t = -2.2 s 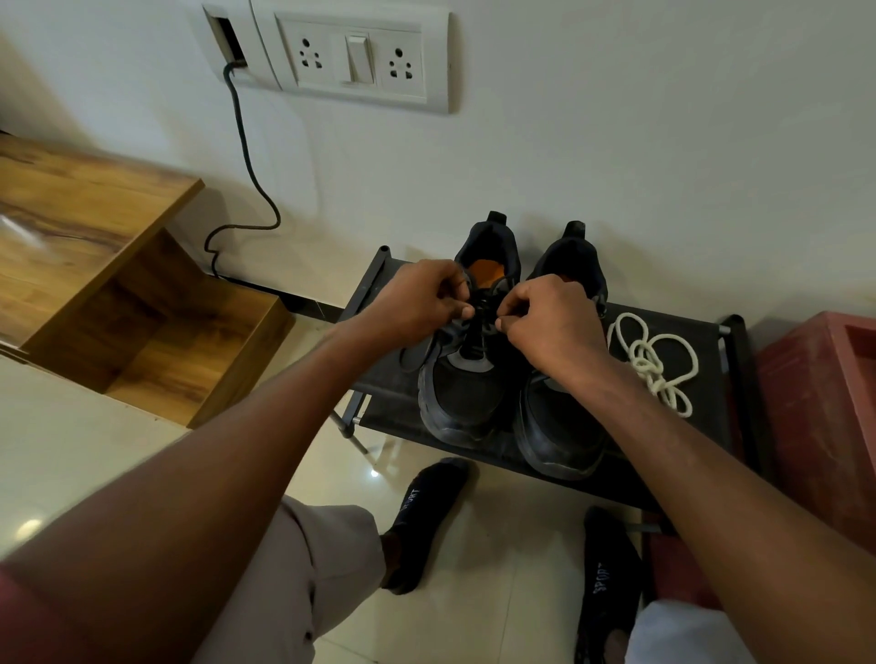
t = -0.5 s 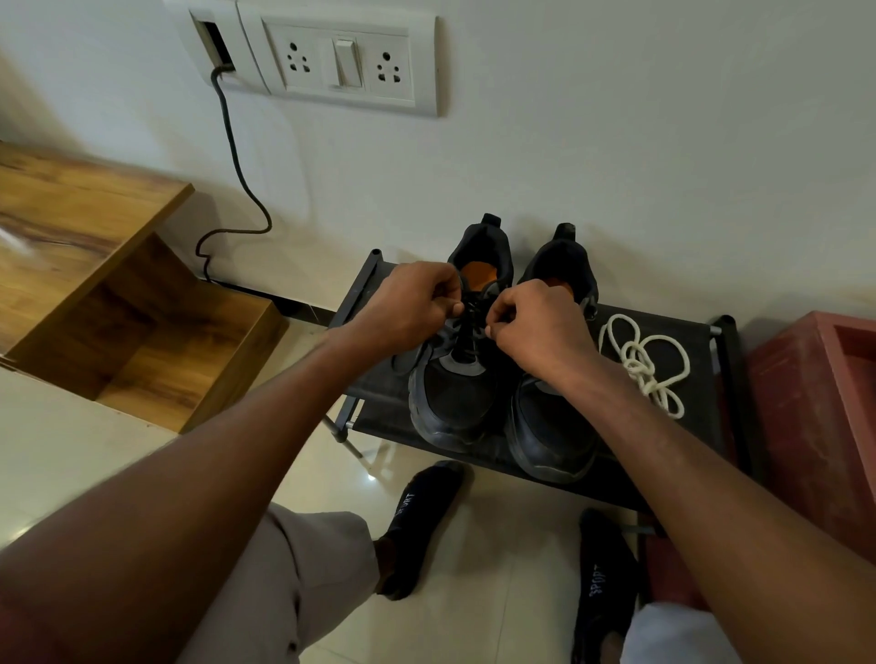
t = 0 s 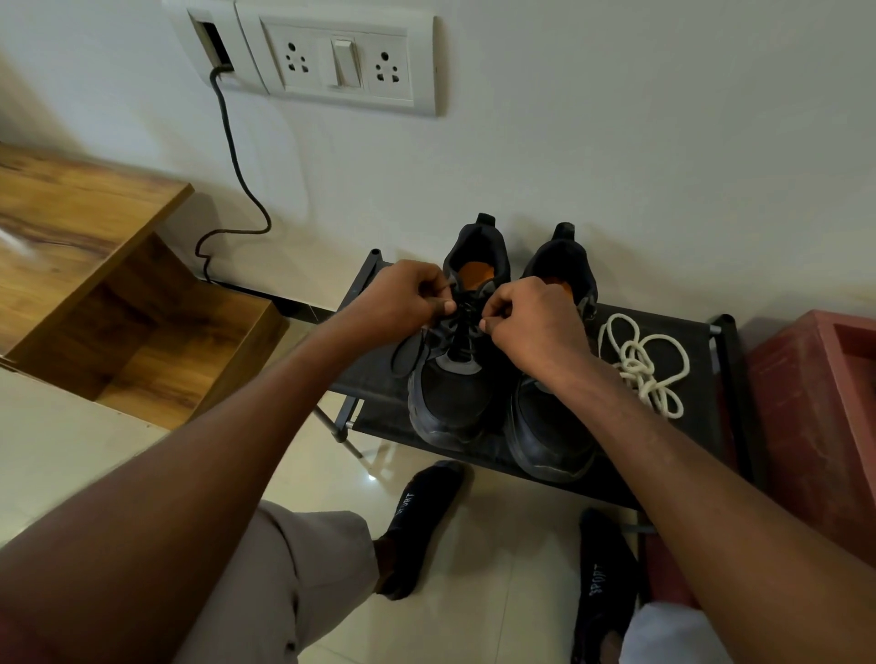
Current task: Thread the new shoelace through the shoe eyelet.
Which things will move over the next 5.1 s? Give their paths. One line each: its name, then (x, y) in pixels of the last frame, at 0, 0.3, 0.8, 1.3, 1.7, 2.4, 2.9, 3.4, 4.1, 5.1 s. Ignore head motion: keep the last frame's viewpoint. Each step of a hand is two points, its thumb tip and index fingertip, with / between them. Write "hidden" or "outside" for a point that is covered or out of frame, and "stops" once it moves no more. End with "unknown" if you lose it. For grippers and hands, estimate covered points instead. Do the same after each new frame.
black shoelace: (465, 318) (463, 316) (464, 313) (462, 301) (460, 301) (458, 300) (450, 302) (455, 298) (449, 268) (458, 144)
left hand: (447, 307)/(443, 305) (449, 313)/(445, 306) (447, 307)/(442, 305) (433, 296)/(436, 279) (432, 300)/(461, 272) (432, 286)/(433, 269) (432, 288)/(431, 274) (431, 277)/(437, 284) (416, 105)/(432, 127) outside
right hand: (483, 317)/(484, 316) (473, 305)/(475, 305) (477, 314)/(476, 306) (490, 298)/(491, 281) (487, 290)/(488, 294) (487, 299)/(472, 273) (472, 293)/(481, 298) (474, 294)/(480, 296) (522, 176)/(486, 164) outside

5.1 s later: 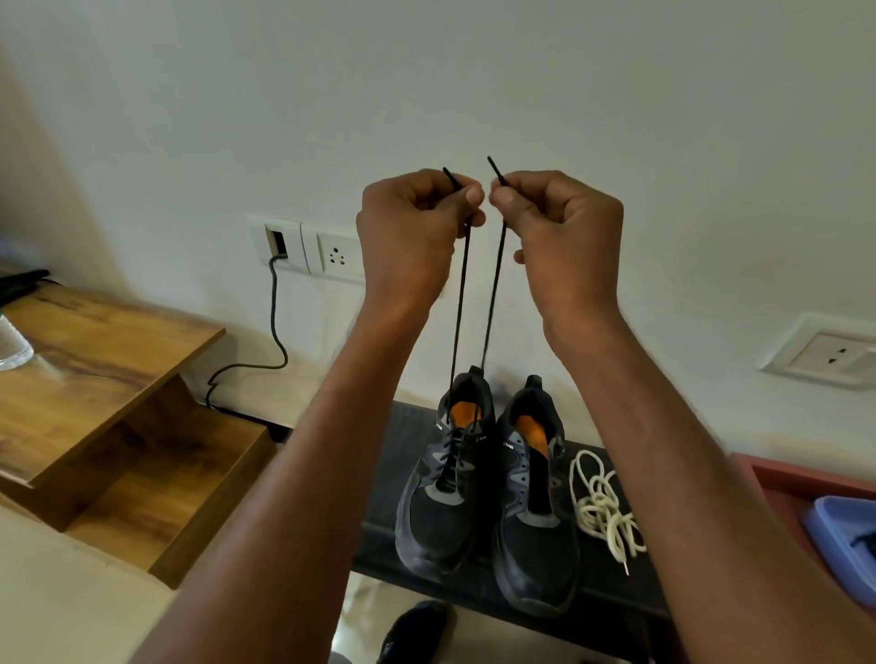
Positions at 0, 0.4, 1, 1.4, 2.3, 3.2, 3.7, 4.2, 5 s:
black shoelace: (460, 342) (455, 348) (461, 349) (442, 418) (457, 435) stops
left hand: (468, 192)/(472, 192) (490, 185)/(484, 185) (493, 184)/(491, 189) (448, 233)/(449, 249) (440, 427)/(423, 436) (424, 426)/(419, 430) (433, 427)/(409, 442) (428, 396)/(410, 411) (434, 412)/(407, 433)
right hand: (505, 193)/(502, 183) (507, 202)/(503, 187) (514, 199)/(511, 188) (514, 271)/(504, 271) (479, 416)/(476, 416) (503, 435)/(502, 438) (486, 438)/(488, 426) (521, 422)/(514, 418) (495, 423)/(508, 436)

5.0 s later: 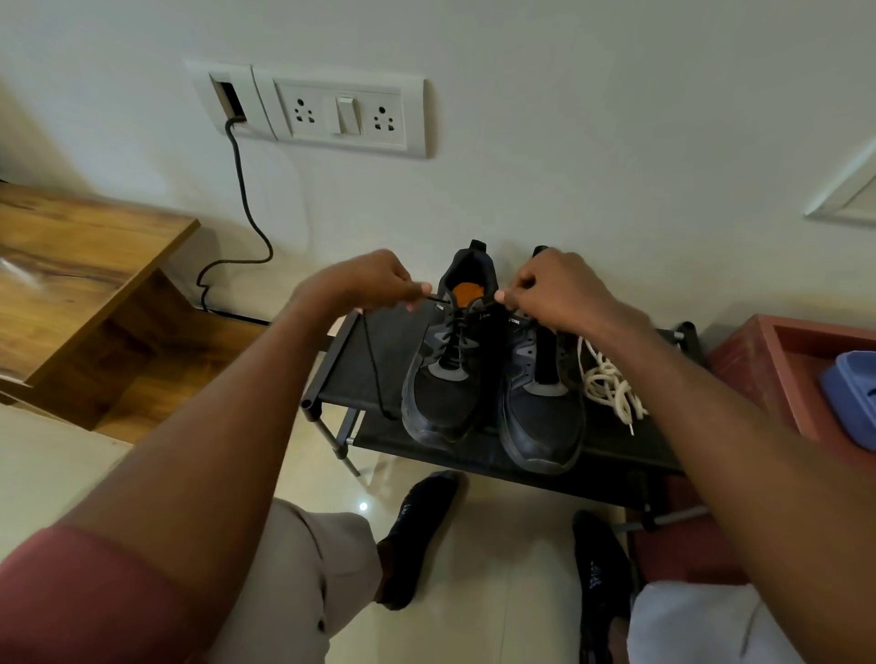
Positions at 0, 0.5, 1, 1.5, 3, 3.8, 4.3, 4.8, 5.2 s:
black shoelace: (458, 314) (464, 313) (462, 258) (469, 262) (443, 328) (448, 321) (465, 273) (455, 286) (459, 278)
left hand: (432, 288)/(405, 313) (314, 259)/(299, 288) (468, 64)/(470, 118) (466, 170)/(467, 204) (460, 277)/(459, 306) (430, 220)/(423, 255) (465, 256)/(461, 247) (464, 256)/(460, 282) (461, 238)/(463, 269)
right hand: (498, 296)/(513, 309) (617, 262)/(628, 286) (522, 125)/(494, 147) (502, 176)/(488, 203) (473, 314)/(427, 312) (469, 278)/(470, 302) (493, 213)/(481, 241) (490, 214)/(480, 251) (471, 262)/(464, 235)

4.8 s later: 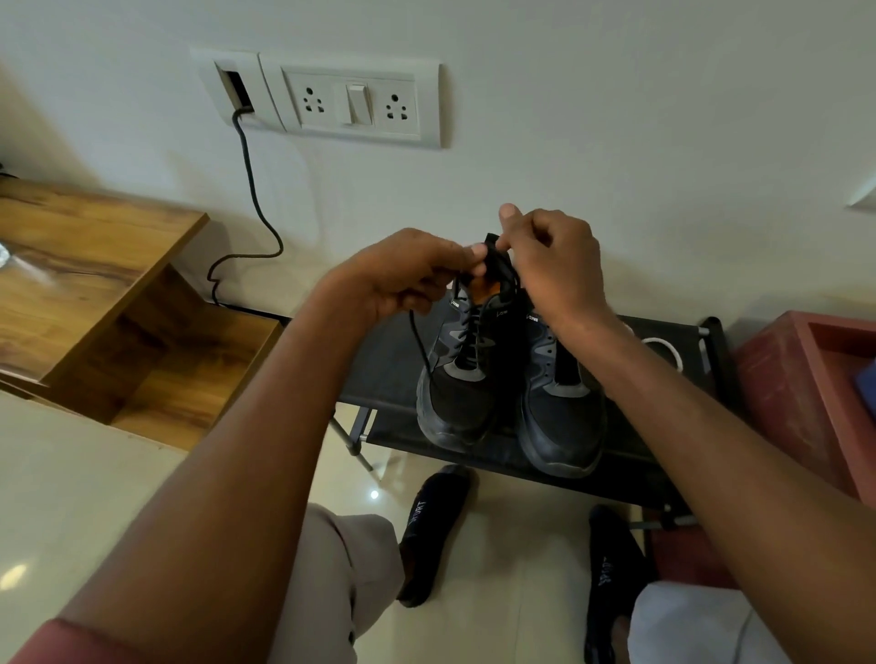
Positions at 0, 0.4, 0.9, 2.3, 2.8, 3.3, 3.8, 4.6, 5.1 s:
black shoelace: (472, 285) (478, 277) (470, 270) (491, 248) (486, 257) (478, 295) (479, 297) stops
left hand: (482, 254)/(478, 280) (479, 235)/(482, 267) (473, 219)/(468, 245) (472, 232)/(477, 244) (443, 256)/(430, 265) (462, 305)/(466, 288) (452, 305)/(458, 275) (459, 306)/(458, 282) (456, 294)/(446, 304)
right hand: (511, 209)/(499, 247) (489, 260)/(482, 232) (500, 239)/(500, 234) (567, 232)/(579, 225) (563, 232)/(551, 249) (512, 296)/(510, 253) (549, 288)/(535, 270) (497, 300)/(499, 279) (497, 295)/(499, 296)

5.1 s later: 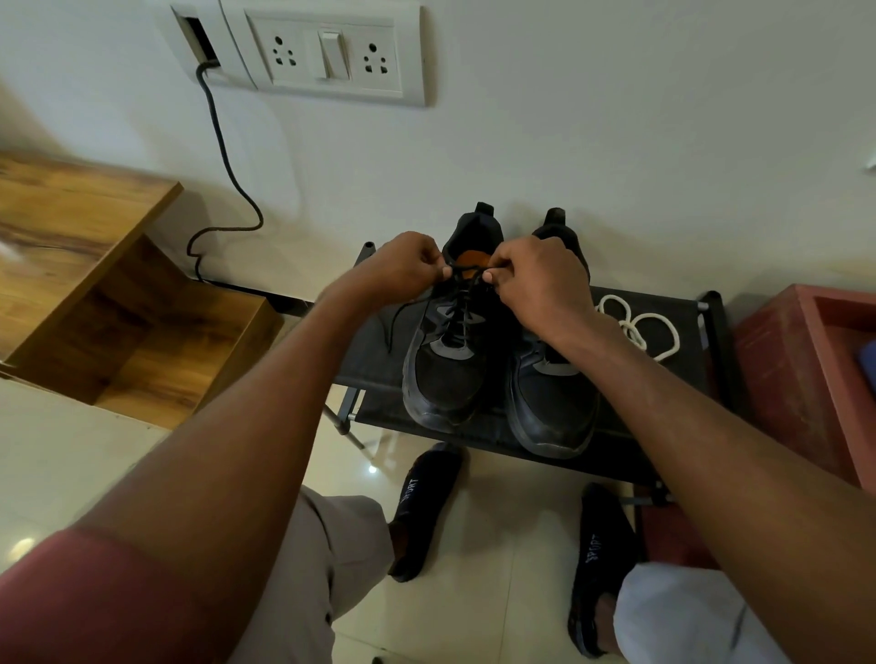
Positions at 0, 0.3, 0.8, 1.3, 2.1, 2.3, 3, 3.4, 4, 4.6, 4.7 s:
black shoelace: (465, 277) (468, 276) (462, 262) (466, 256) (462, 262) (467, 263) (460, 266) (455, 265) (464, 275) (458, 288) (460, 288)
left hand: (443, 268)/(433, 279) (452, 266)/(439, 273) (457, 216)/(439, 242) (468, 218)/(475, 221) (468, 238)/(459, 232) (468, 263)/(452, 246) (462, 254)/(447, 246) (467, 241)/(459, 246) (415, 252)/(405, 262) (424, 274)/(441, 243) (439, 286)/(462, 248)
right hand: (486, 269)/(489, 269) (492, 269)/(490, 268) (475, 229)/(480, 257) (489, 226)/(470, 209) (491, 221)/(475, 237) (498, 226)/(481, 239) (470, 234)/(473, 248) (472, 252)/(475, 243) (579, 280)/(573, 283) (515, 308)/(501, 277) (513, 291)/(504, 258)

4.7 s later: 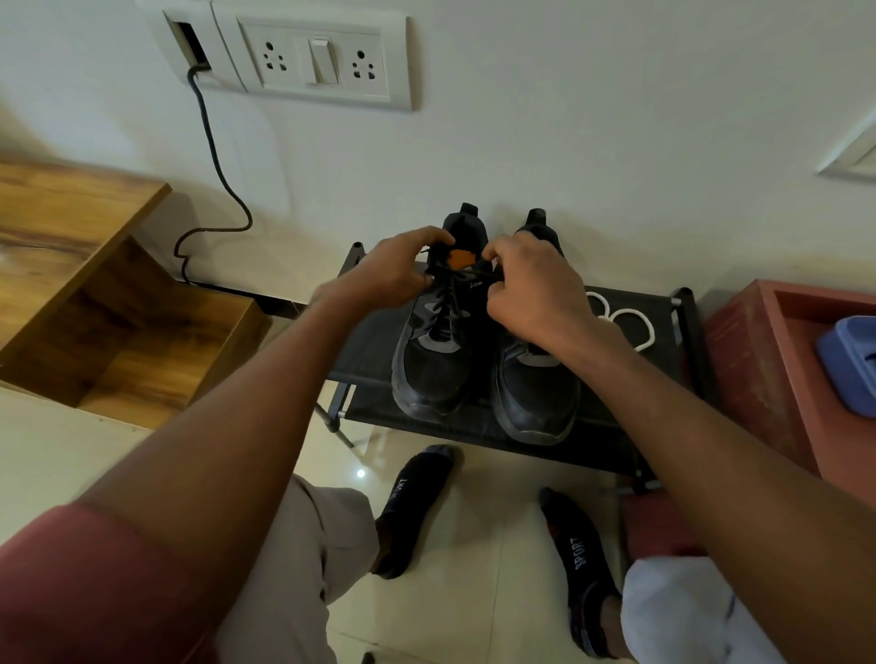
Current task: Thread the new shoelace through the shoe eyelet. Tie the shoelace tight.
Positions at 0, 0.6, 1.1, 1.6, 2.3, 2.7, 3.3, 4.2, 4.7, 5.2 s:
black shoelace: hidden outside outside outside outside (859, 358) (743, 192) (638, 277) (572, 248) (569, 250)
left hand: (426, 282)/(447, 246) (441, 276)/(433, 258) (588, 307)/(582, 275) (676, 328)/(681, 293) (848, 392)/outside (852, 408)/(866, 367) (765, 190)/(784, 262) (602, 202)/(597, 243) (593, 194)/(583, 209) (588, 216)/(585, 220)
right hand: (496, 286)/(487, 255) (496, 275)/(512, 301) (651, 322)/(625, 320) (753, 296)/(732, 307) outside outside (846, 157)/(823, 157) (665, 224)/(639, 223) (606, 242)/(591, 238) (582, 251)/(576, 234)

